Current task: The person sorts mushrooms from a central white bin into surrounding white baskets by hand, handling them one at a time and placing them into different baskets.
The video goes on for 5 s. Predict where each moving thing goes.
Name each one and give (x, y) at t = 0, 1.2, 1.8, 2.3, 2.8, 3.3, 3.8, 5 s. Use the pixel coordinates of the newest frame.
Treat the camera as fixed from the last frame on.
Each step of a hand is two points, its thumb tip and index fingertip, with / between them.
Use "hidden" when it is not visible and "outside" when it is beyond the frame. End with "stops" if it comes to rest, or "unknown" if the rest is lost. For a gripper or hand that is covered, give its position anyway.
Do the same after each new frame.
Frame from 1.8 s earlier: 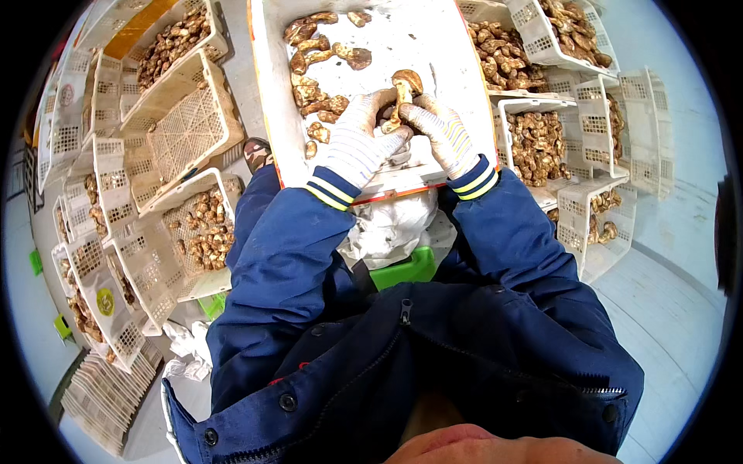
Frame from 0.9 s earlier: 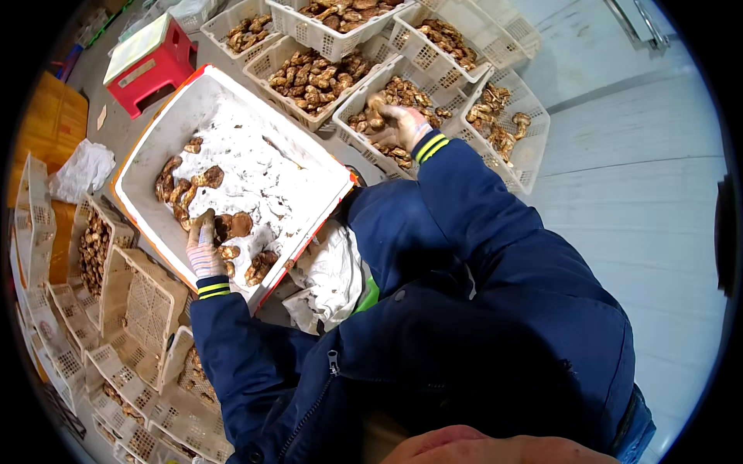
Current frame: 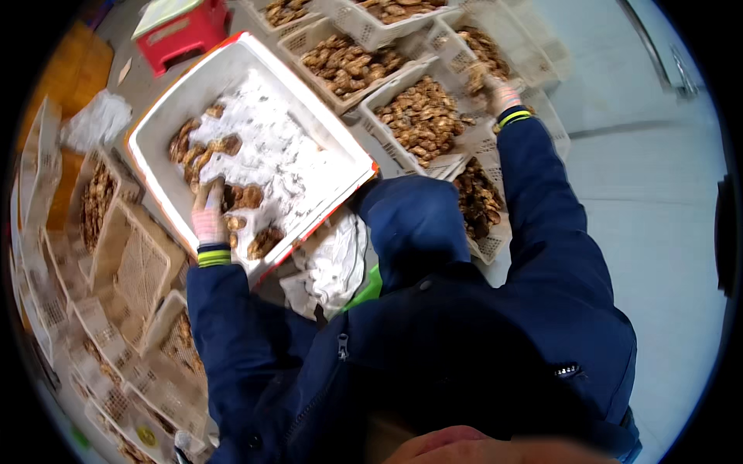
large matsutake mushroom with a wide open cap: (241, 197) (261, 176) (251, 149) (282, 145) (279, 139) (305, 100) (397, 4) hidden
stout matsutake mushroom with a closed cap: (234, 223) (234, 223) (234, 223) (234, 223) (234, 223) (234, 223) (234, 223) (230, 172)
left hand: (215, 185)/(220, 177) (176, 205)/(186, 196) (245, 179)/(247, 173) (280, 189)/(254, 166) (253, 184)/(283, 178) (279, 195)/(289, 205) (294, 207)/(303, 202) (217, 202)/(231, 204)
right hand: (478, 83)/(479, 70) (253, 178)/(244, 169) (284, 154)/(271, 153) (264, 152)/(259, 152) (263, 141)/(255, 145) (293, 98)/(286, 96) (392, 0)/(398, 8) (253, 152)/(236, 173)

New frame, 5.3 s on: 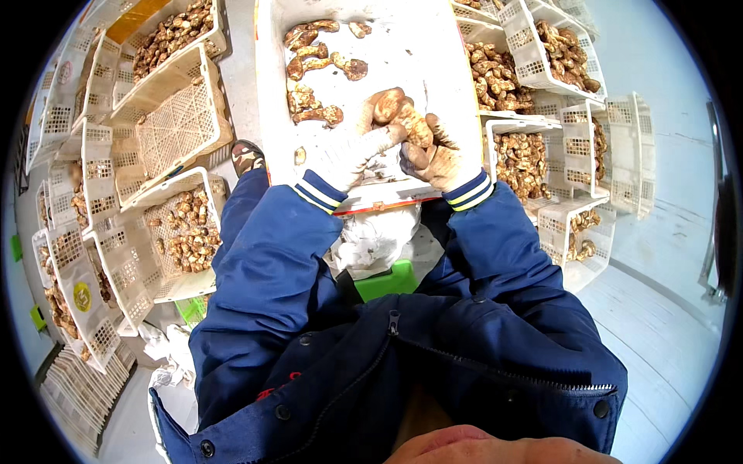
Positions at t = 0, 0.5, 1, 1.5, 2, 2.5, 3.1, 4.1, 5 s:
stout matsutake mushroom with a closed cap: (403, 116) (389, 120) (381, 120) (398, 107) (386, 105) (407, 124) (407, 123) (397, 122) (408, 130)
left hand: (395, 125)/(397, 95) (376, 115)/(384, 105) (383, 110)/(387, 98) (362, 107)/(370, 110) (390, 122)/(394, 98) (413, 150)/(415, 119) (407, 135)/(413, 113) (407, 124)/(398, 106) (274, 72)/(297, 79)
right hand: (432, 117)/(407, 120) (393, 142)/(404, 102) (389, 152)/(398, 107) (418, 119)/(401, 111) (416, 121)/(404, 129) (406, 120)/(393, 92) (466, 105)/(442, 96) (411, 136)/(407, 99) (411, 122)/(386, 129)

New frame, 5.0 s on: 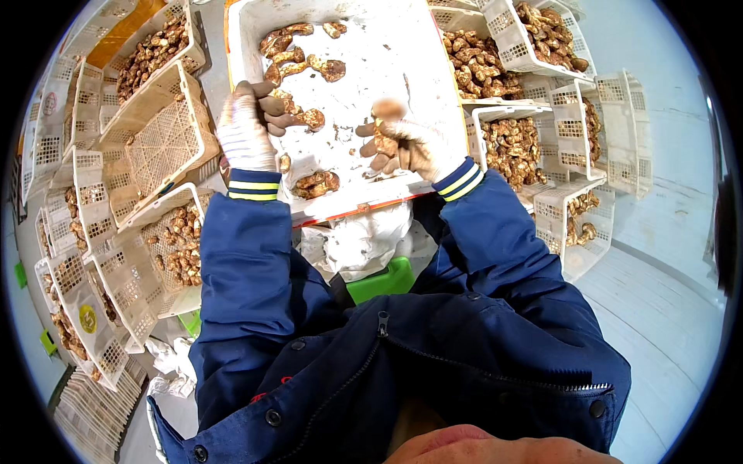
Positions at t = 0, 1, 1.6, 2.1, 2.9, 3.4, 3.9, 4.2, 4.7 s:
stout matsutake mushroom with a closed cap: (387, 128) (406, 111) hidden hidden hidden hidden hidden hidden hidden
matsutake mushroom with a small cap and pale stem: hidden hidden hidden hidden hidden (288, 132) (262, 116) (248, 113) hidden
left hand: (243, 83)/(268, 87) (249, 74)/(275, 81) (230, 82)/(257, 87) (216, 105)/(220, 94) (197, 106)/(220, 94) (281, 112)/(307, 120) (244, 117)/(273, 106) (224, 115)/(262, 101) (166, 150)/(202, 118)
right hand: (388, 119)/(365, 129) (405, 119)/(388, 113) (397, 118)/(380, 120) (358, 164)/(359, 152) (317, 177)/(309, 162) (310, 128)/(292, 97) (294, 150)/(294, 139) (283, 168)/(285, 155) (299, 165)/(301, 156)

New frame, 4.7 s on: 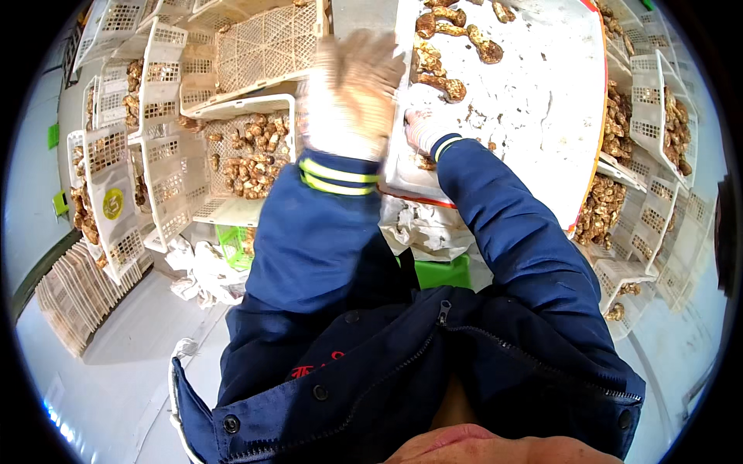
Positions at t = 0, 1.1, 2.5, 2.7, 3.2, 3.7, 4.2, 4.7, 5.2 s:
matsutake mushroom with a dark domed cap and thick stem: (425, 162) (425, 162) (425, 162) (425, 162) (440, 163) (501, 136) (589, 165) (613, 166) (596, 161)
left hand: (306, 54)/(362, 37) (369, 45)/(382, 41) (409, 21)/(416, 23) (395, 26)/(404, 20) (394, 25)/(413, 17) (486, 86)/(481, 80) (547, 152)/(548, 140) (562, 176)/(564, 163) (554, 192)/(554, 160)
right hand: (412, 126)/(415, 117) (446, 88)/(434, 75) (516, 132)/(510, 117) (476, 146)/(475, 129) (438, 158)/(448, 150) (504, 131)/(507, 106) (577, 167)/(586, 114) (608, 153)/(597, 111) (577, 153)/(559, 128)

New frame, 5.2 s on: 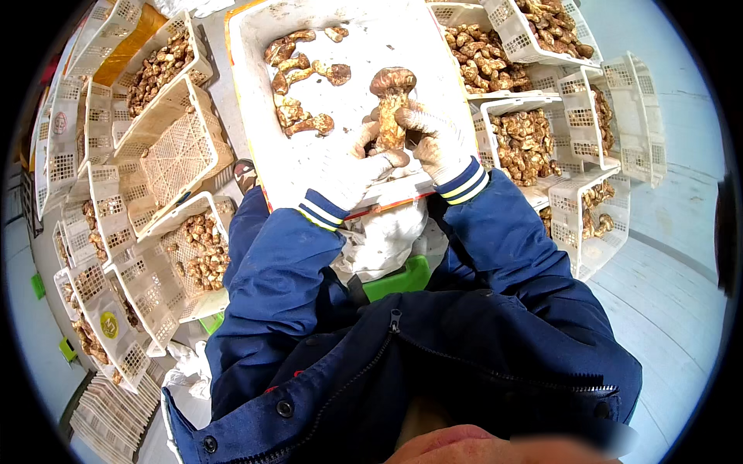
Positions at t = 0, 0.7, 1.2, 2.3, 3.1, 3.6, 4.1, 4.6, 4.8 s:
matsutake mushroom with a dark domed cap and thick stem: (392, 107) (410, 107) (436, 97) hidden hidden hidden hidden hidden hidden
matsutake mushroom with a mottled cap and bulbous stem: (332, 72) (332, 72) (332, 72) (332, 72) (337, 67) (343, 130) (384, 117) (388, 121) (373, 118)
left hand: (401, 157)/(397, 131) (395, 154)/(383, 120) (388, 137)/(398, 144) (425, 206)/(432, 190) (355, 179)/(364, 174) (324, 124)/(349, 124) (386, 139)/(383, 132) (393, 140)/(396, 128) (381, 142)/(390, 131)
right hand: (403, 110)/(382, 103) (403, 115)/(394, 111) (427, 110)/(405, 78) (557, 62)/(542, 57) (341, 76)/(352, 60) (376, 126)/(331, 81) (394, 133)/(397, 81) (391, 136)/(388, 82) (380, 135)/(377, 77)

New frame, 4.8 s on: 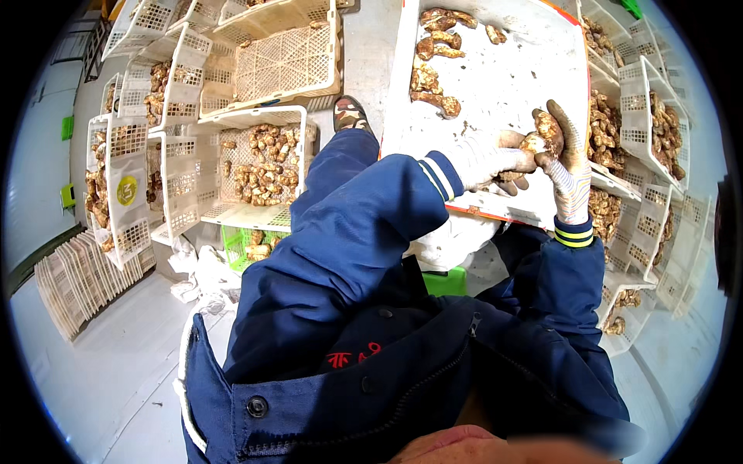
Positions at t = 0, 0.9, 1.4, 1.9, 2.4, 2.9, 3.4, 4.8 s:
matsutake mushroom with a mottled cap and bulbous stem: (539, 139) (559, 160) (588, 162) (468, 50) hidden hidden hidden hidden
matsutake mushroom with a flat open cap and thin curved stem: (437, 50) (437, 50) (437, 50) (437, 50) (437, 50) (437, 50) (437, 50) (542, 121)
left hand: (531, 162)/(534, 156) (533, 161)/(534, 154) (532, 122)/(532, 142) (470, 94)/(474, 78) (102, 117)/(121, 105) (358, 33)/(383, 40) (335, 52)/(374, 58) (540, 167)/(533, 166)
right hand: (538, 157)/(553, 107) (551, 158)/(556, 121) (594, 156)/(568, 116) (551, 133)/(553, 105) (519, 131)/(522, 103) (511, 120)/(514, 106) (448, 65)/(449, 47) (571, 140)/(552, 119)

